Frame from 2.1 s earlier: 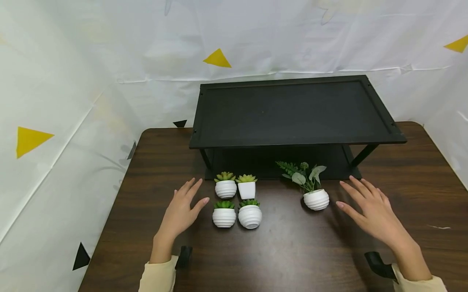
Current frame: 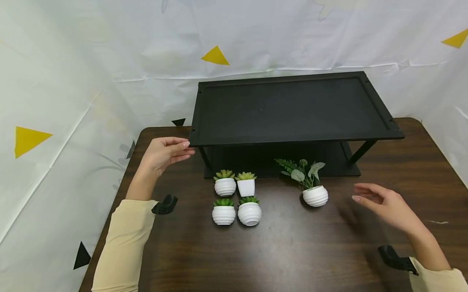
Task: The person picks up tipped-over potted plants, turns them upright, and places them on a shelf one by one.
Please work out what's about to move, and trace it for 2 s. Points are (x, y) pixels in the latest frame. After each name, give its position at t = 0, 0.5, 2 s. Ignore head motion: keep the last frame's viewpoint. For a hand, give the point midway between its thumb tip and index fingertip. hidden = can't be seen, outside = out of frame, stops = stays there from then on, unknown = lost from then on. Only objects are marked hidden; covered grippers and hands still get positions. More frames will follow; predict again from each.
right hand: (351, 190) (334, 189) (317, 191)

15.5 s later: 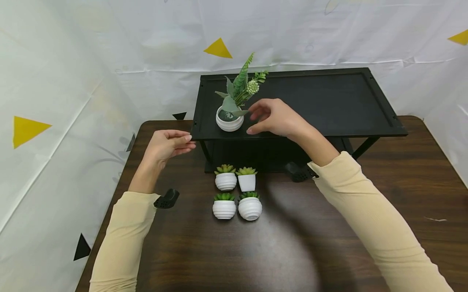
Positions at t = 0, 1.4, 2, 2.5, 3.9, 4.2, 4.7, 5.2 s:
right hand: (250, 122) (265, 150) (264, 166) (265, 181) (257, 199) (257, 199) (254, 201) (254, 202)

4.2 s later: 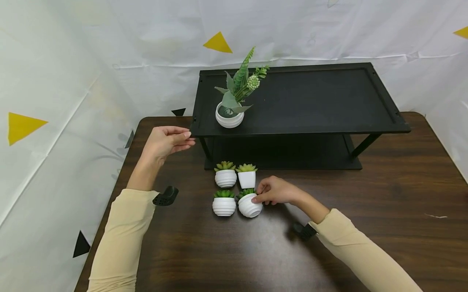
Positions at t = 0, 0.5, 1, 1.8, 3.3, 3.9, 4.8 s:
green succulent in round white ribbed pot: (249, 203) (249, 203) (248, 203) (253, 203) (267, 198) (270, 195) (272, 196)
right hand: (257, 197) (254, 198) (254, 199) (257, 200) (272, 196) stops

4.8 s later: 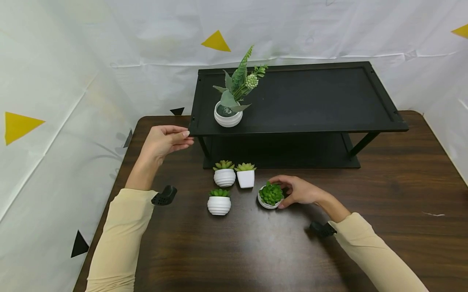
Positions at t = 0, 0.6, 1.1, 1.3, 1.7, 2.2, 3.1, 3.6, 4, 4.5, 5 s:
green succulent in round white ribbed pot: (271, 195) (270, 195) (270, 195) (271, 195) (272, 195) (274, 195) (281, 183) (282, 169) (284, 156) (283, 142) (282, 132)
right hand: (273, 192) (272, 192) (272, 192) (273, 192) (274, 193) (277, 193) (284, 183) (286, 170) (287, 157) (285, 144) (285, 135)

